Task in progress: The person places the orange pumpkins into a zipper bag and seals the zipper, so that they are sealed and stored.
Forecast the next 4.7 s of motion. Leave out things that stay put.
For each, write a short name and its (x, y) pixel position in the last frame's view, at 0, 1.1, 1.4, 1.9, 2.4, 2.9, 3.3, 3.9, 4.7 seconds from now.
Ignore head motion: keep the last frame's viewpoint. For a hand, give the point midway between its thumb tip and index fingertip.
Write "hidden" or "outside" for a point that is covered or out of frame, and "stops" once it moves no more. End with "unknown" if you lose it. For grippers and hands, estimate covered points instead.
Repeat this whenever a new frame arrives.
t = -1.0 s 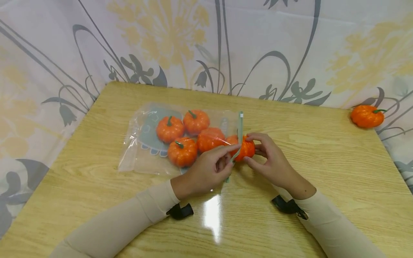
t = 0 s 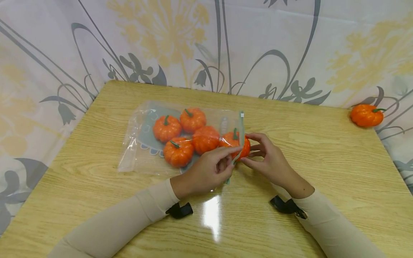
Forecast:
right hand: (244, 148) (246, 147) (244, 148) (245, 149) (242, 150) (247, 147) (267, 136) (300, 122) (333, 116)

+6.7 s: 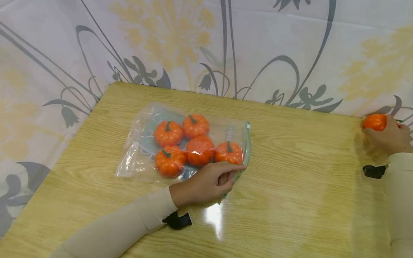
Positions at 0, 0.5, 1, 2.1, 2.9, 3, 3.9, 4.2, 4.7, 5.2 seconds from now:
small orange pumpkin: hidden hidden hidden (350, 124) (315, 136) (313, 137) (283, 153) (275, 156) (265, 161) (262, 161)

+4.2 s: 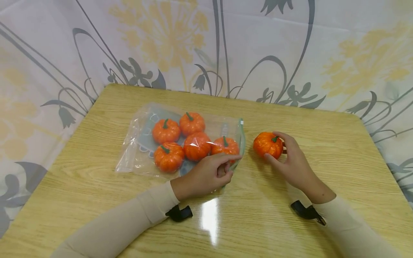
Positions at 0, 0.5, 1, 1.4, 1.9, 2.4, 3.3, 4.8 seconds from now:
small orange pumpkin: (268, 145) (259, 150) (257, 149) (254, 146) (252, 148) (247, 151) (244, 152) (239, 152)
right hand: (270, 143) (261, 147) (258, 146) (255, 142) (254, 144) (251, 148) (246, 152) (245, 153)

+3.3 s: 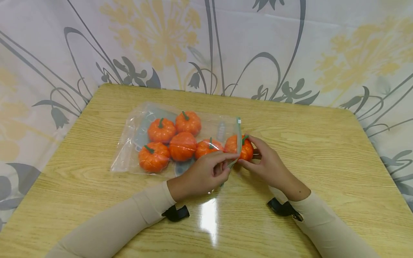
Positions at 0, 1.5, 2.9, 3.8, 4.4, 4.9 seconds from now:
small orange pumpkin: (239, 148) (234, 148) (231, 145) stops
right hand: (242, 149) (241, 150) (243, 148) (242, 148) (243, 148) (250, 139)

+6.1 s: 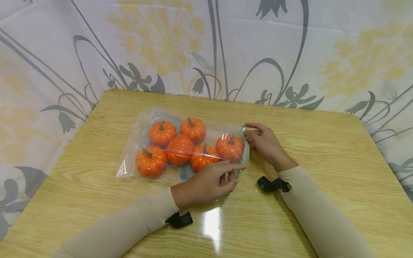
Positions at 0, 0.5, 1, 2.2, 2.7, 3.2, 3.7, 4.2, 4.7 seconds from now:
left hand: (243, 174) (246, 175) (244, 138) (242, 126) (241, 126) (240, 121) (236, 115) stops
right hand: (246, 128) (245, 130) (247, 129) (244, 127) (242, 130) (242, 132) (239, 135) stops

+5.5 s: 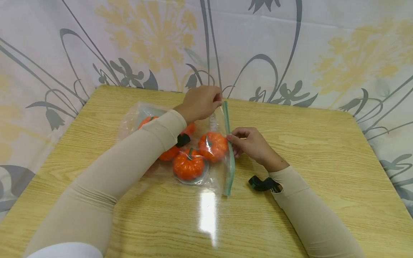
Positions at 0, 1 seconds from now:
right hand: (228, 139) (231, 153)

